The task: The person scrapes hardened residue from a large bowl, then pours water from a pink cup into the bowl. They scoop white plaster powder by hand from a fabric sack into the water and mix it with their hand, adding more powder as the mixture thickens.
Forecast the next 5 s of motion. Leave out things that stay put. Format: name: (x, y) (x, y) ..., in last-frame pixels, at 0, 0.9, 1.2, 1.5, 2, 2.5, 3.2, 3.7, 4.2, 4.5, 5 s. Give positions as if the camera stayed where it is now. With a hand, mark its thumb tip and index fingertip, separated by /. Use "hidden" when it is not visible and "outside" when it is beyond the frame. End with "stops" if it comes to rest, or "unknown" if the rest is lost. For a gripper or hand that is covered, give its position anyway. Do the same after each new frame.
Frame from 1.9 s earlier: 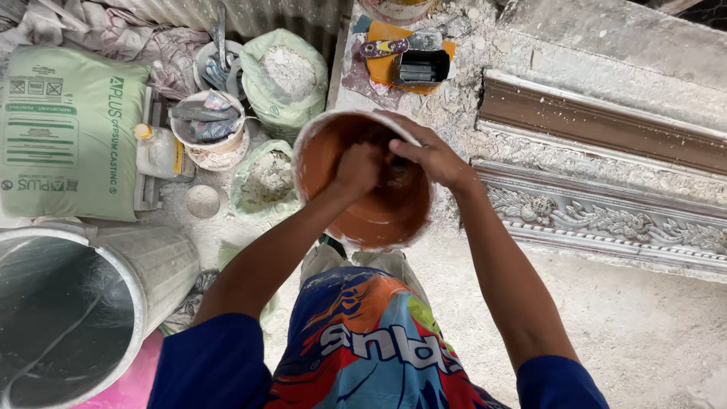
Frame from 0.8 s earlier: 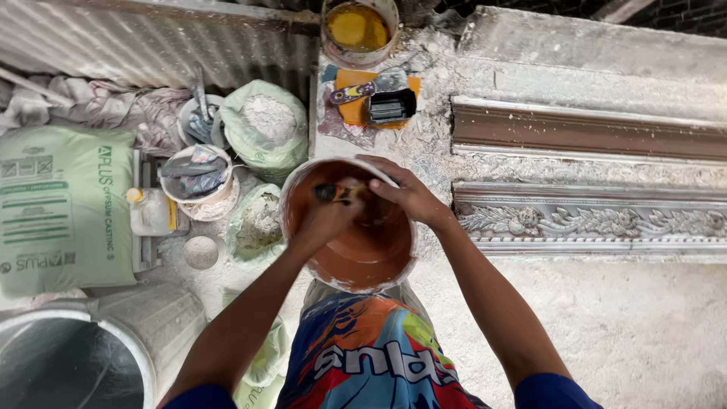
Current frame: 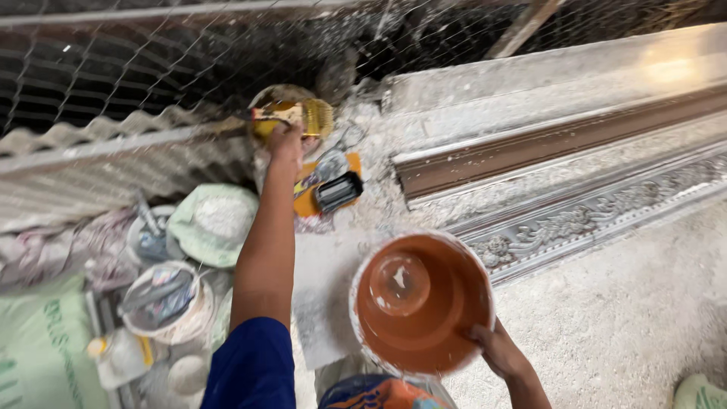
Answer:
orange plastic bowl: (421, 304) (592, 375) (691, 367) outside outside outside outside outside outside outside outside
left hand: (301, 111)/(296, 107) (650, 320)/(636, 326) (723, 322)/(700, 318) outside outside outside outside outside outside outside outside
right hand: (471, 330)/(467, 308) outside outside outside outside outside outside outside outside outside outside

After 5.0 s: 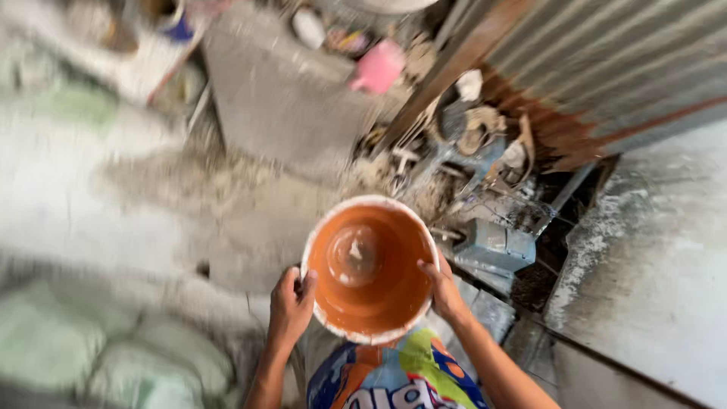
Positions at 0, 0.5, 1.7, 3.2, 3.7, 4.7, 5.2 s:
orange plastic bowl: (369, 269) (361, 275) (292, 208) (326, 202) stops
pink cup with handle: (379, 68) (379, 68) (379, 68) hidden (363, 184) (377, 181) (377, 180)
left hand: (312, 273)/(301, 289) (336, 314)/(311, 308) (295, 220)/(288, 231) unknown
right hand: (420, 266)/(418, 242) (400, 245)/(386, 235) (347, 213)/(345, 207) (394, 189)/(389, 181) (384, 175)/(388, 167) (394, 175)/(388, 170) (396, 173)/(388, 170)

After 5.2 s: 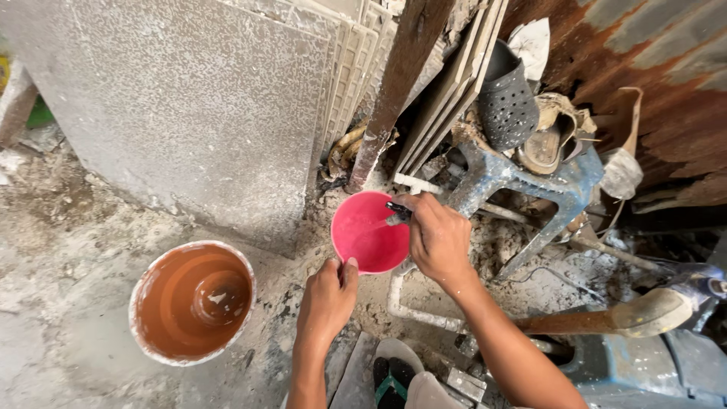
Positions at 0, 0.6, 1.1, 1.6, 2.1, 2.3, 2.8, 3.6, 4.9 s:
pink cup with handle: (370, 232) (313, 223) (359, 229) (351, 222) (357, 225) (355, 224) (361, 226) (361, 221) (375, 231)
left hand: (350, 262)/(347, 281) (304, 256)/(301, 274) (340, 261)/(339, 280) (337, 255)/(334, 272) (339, 258)/(339, 275) (339, 258)/(337, 275) (344, 259)/(342, 277) (346, 258)/(345, 276) (354, 266)/(356, 283)

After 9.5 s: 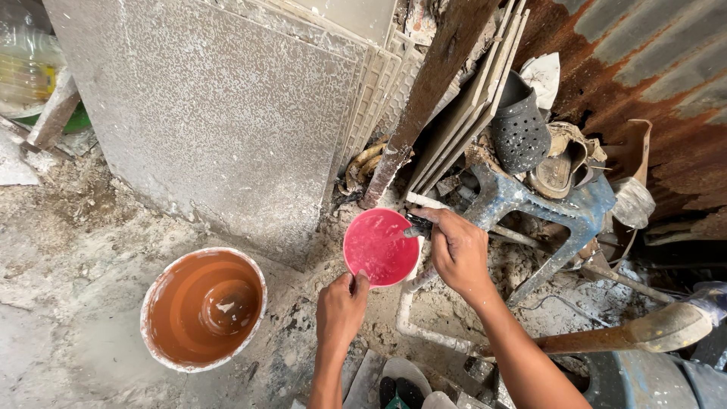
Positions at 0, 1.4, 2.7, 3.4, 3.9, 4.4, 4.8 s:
black tap handle: (420, 222) (418, 223) (419, 225) (417, 225) (417, 225) (423, 227) (424, 240)
left hand: (362, 276)/(363, 290) (360, 275)/(362, 292) (361, 281)/(363, 292) (360, 280)/(361, 292) (362, 280)/(364, 295) (365, 274)/(366, 291) (349, 279)/(346, 302)
right hand: (443, 226)/(419, 209) (442, 225)/(422, 214) (444, 226)/(423, 217) (444, 227)/(421, 214) (445, 225)/(419, 214) (445, 231)/(423, 233) (461, 235)/(443, 247)

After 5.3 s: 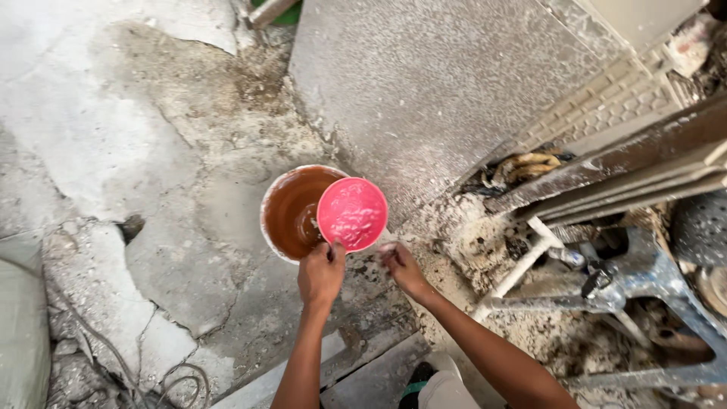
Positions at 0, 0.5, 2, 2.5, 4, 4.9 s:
pink cup with handle: (352, 214) (311, 222) (447, 237) (515, 256) (505, 245) (503, 244)
black tap handle: (598, 278) (598, 278) (598, 278) (593, 254) (597, 249) (591, 248)
left hand: (339, 241)/(334, 255) (313, 246)/(301, 254) (420, 258)/(409, 261) (492, 286)/(478, 289) (478, 266)/(464, 279) (474, 263)/(465, 274)
right hand: (390, 256)/(382, 251) (350, 235)/(347, 240) (583, 296)/(584, 266) (565, 236)/(575, 231) (592, 261)/(579, 241) (590, 265)/(583, 241)

